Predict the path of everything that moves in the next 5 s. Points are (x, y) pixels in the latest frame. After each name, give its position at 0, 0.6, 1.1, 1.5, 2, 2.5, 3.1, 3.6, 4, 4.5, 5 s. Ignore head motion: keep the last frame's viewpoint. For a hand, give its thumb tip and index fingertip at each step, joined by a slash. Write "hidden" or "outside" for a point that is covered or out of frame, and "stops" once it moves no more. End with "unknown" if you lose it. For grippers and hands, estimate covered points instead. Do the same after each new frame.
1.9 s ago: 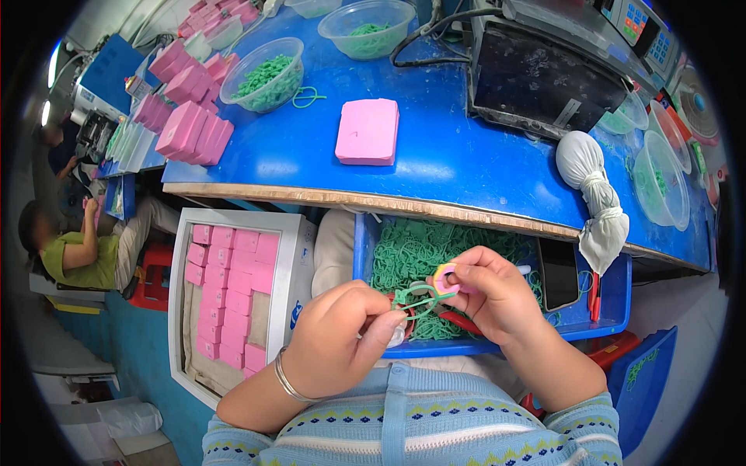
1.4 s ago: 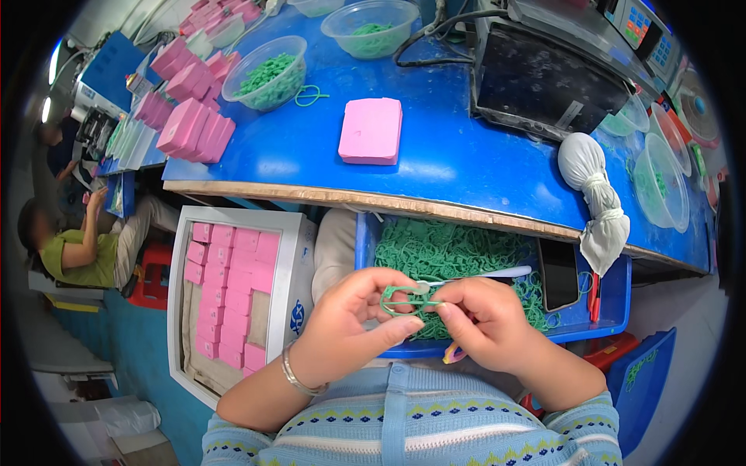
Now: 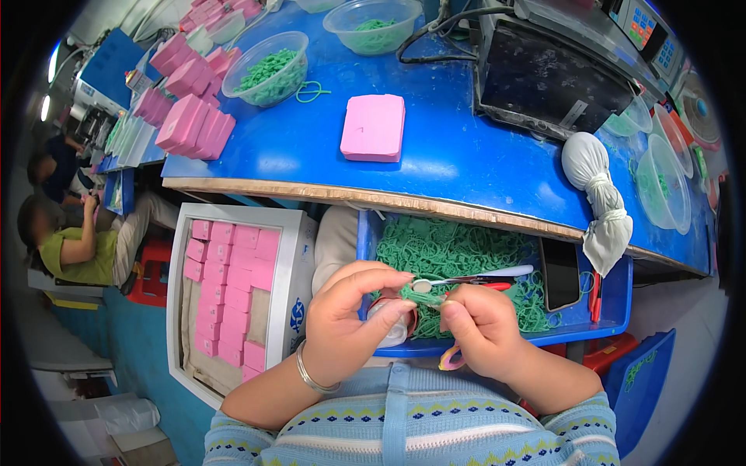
green wax ring with stem: (424, 299) (427, 316) (432, 319) (426, 304) (419, 307) (428, 288) (429, 290) (436, 296) (434, 297) (435, 296) (429, 294)
pink and yellow mold insert: (451, 358) (463, 349) (460, 348) (474, 348) (470, 355) (469, 352) (467, 353) (455, 362) (456, 362) (457, 361) (464, 362)
left hand: (404, 305)/(404, 277) (410, 308)/(417, 286) (415, 313)/(418, 294) (400, 298)/(399, 271) (396, 300)/(399, 266) (408, 317)/(414, 311) (405, 305)/(410, 301) (411, 311)/(412, 314) (406, 309)/(407, 312) (409, 310)/(407, 312) (406, 308)/(401, 310)
right hand: (441, 311)/(443, 324) (431, 314)/(438, 303) (432, 310)/(438, 305) (462, 298)/(448, 301) (447, 318)/(441, 319) (454, 303)/(448, 317) (451, 308)/(449, 317) (425, 326)/(427, 321) (431, 331)/(423, 319) (430, 329)/(429, 318) (433, 325)/(429, 319)

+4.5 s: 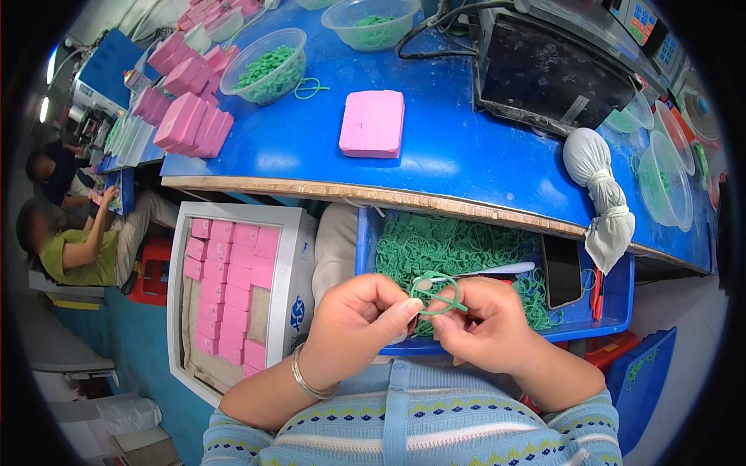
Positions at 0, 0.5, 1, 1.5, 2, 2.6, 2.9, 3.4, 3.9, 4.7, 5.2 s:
green wax ring with stem: (436, 294) (430, 292) (421, 284) (426, 289) (426, 291) (431, 292) (424, 292) (430, 300) (431, 304) (433, 315) (342, 202)
pink and yellow mold insert: (458, 360) (466, 361) (472, 355) hidden hidden (464, 358) (475, 351) (474, 348) hidden hidden (480, 290)
left hand: (410, 308)/(408, 310) (406, 306)/(402, 308) (396, 296)/(394, 300) (406, 300)/(402, 306) (405, 304)/(402, 307) (408, 311)/(403, 313) (401, 307)/(396, 310) (411, 316)/(403, 318) (405, 312)/(406, 297) (420, 329)/(432, 309) (320, 201)/(323, 181)
right hand: (431, 327)/(430, 316) (434, 323)/(431, 317) (438, 313)/(445, 308) (432, 319)/(434, 301) (435, 323)/(438, 306) (432, 321)/(431, 309) (454, 305)/(440, 302) (454, 299)/(447, 295) (450, 308)/(442, 289) (445, 319)/(440, 297) (480, 239)/(459, 260)

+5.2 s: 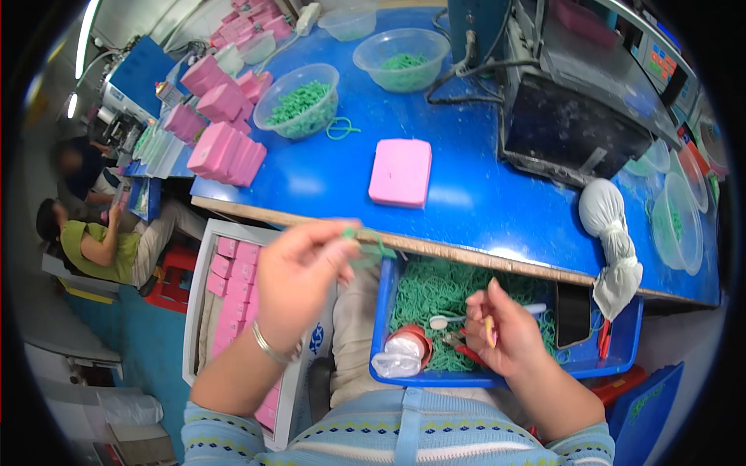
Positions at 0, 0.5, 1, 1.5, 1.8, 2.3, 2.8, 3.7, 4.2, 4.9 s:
green wax ring with stem: (368, 247) (354, 56) hidden hidden hidden hidden hidden hidden hidden hidden
pink and yellow mold insert: (491, 331) (448, 321) (457, 339) (480, 376) hidden hidden hidden hidden hidden hidden
pink rubber mold: (401, 172) (401, 172) (404, 181) (433, 330) (457, 393) (392, 340) (425, 383) (451, 349) (444, 360) (442, 330)
left hand: (348, 246)/(352, 225) (349, 56)/(349, 56) (415, 218)/(389, 147) (425, 385)/(412, 293) (445, 421)/(480, 335) (404, 289)/(432, 296) (427, 301)/(458, 330) (449, 344)/(457, 313) (440, 352)/(447, 317) (434, 355)/(446, 291)
right hand: (495, 282)/(474, 302) (452, 319)/(438, 312) (460, 315)/(449, 320) (461, 324)/(443, 319) (474, 384)/(478, 375) (435, 386)/(419, 378) (423, 305)/(434, 298) (451, 340)/(477, 323) (454, 348)/(458, 334) (460, 337)/(465, 297)

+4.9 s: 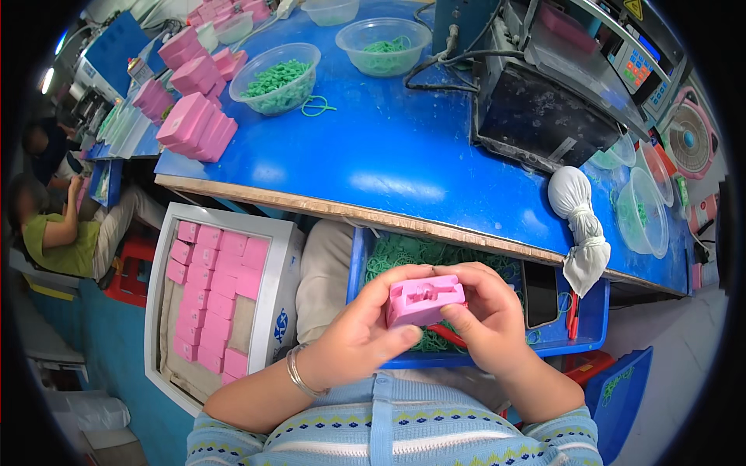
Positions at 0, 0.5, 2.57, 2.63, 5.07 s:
pink rubber mold: (425, 301) (429, 328) (413, 186) (427, 204) hidden
pink rubber mold: hidden hidden (490, 178) (490, 178) (234, 314)
left hand: (417, 329)/(423, 264) (409, 369)/(422, 316) (433, 244)/(412, 162) (444, 258)/(423, 174) (248, 322)/(226, 309)
right hand: (440, 311)/(441, 271) (442, 349)/(447, 316) (487, 365)/(434, 323) (483, 366)/(433, 323) unknown

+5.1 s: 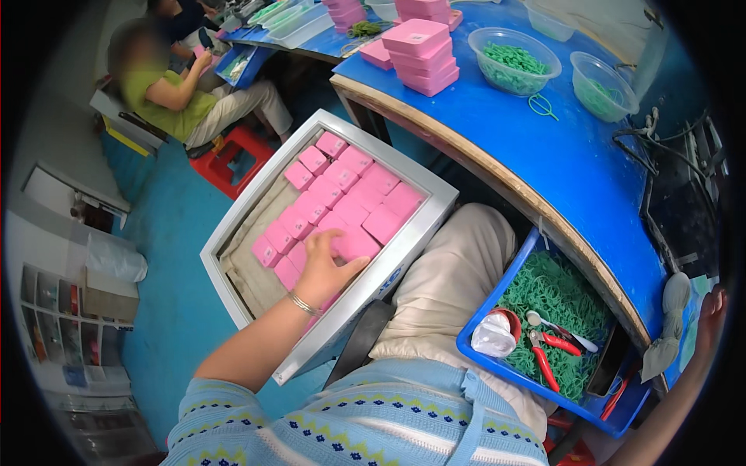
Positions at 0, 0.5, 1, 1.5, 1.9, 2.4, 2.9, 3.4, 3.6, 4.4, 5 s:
pink rubber mold: hidden (319, 282) (473, 270) (573, 335) (567, 311) (546, 325) (573, 330) (576, 321) (588, 304) (604, 215) (604, 215)
green wax ring with stem: hidden hidden hidden hidden (576, 287) (580, 297) (584, 306) (587, 314) (627, 303) (609, 317) (540, 284)
pink and yellow mold insert: hidden hidden hidden hidden hidden (560, 326) (583, 325) (601, 329) (633, 306) (604, 323) (539, 296)
left hand: (358, 259)/(341, 236) (330, 293)/(330, 279) (478, 293)/(492, 235) (565, 376)/(593, 301) (590, 319)/(594, 257) (544, 250)/(566, 272) (569, 330)/(587, 294) (569, 310)/(576, 291) (578, 309)/(580, 292) (615, 329)/(621, 293) (545, 297)/(546, 267)

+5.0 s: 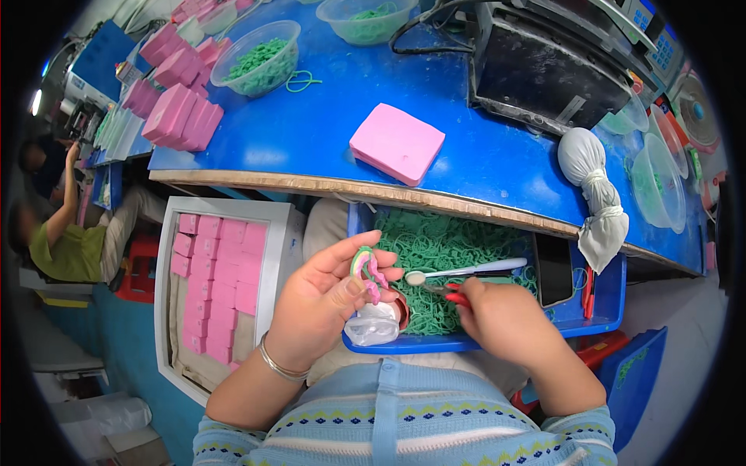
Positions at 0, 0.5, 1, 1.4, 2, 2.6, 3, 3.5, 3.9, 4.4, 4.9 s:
green wax ring with stem: (362, 262) (397, 282) (400, 282) (403, 291) (401, 285) (394, 279) (412, 292) (421, 297) (420, 296) (440, 305) (428, 293)
pink and yellow mold insert: (368, 274) (398, 289) (401, 287) (403, 297) (404, 291) (407, 289) (419, 299) (427, 304) (422, 298) (441, 305) (455, 288)
red-handled cutters: (455, 295) (459, 290) (451, 290) (454, 304) (440, 298) (473, 269) (473, 269) (473, 269) (473, 269) (473, 269) hidden
left hand: (361, 278)/(372, 236) (399, 310)/(407, 255) (405, 312)/(413, 258) (398, 322)/(411, 268) (406, 313)/(409, 261) (400, 295)/(398, 259) (402, 301)/(400, 275) (412, 305)/(416, 291) (407, 303)/(407, 287) (423, 313)/(427, 294) (411, 300)/(413, 285)
right hand: (464, 309)/(478, 302) (470, 314)/(468, 308) (458, 307)/(473, 308) (458, 314)/(478, 322) (444, 318)/(460, 320) (430, 327)/(444, 285) (446, 308)/(443, 290) (445, 310)/(442, 296) (445, 315)/(442, 297) (452, 303)/(445, 283) (469, 282)/(467, 270)

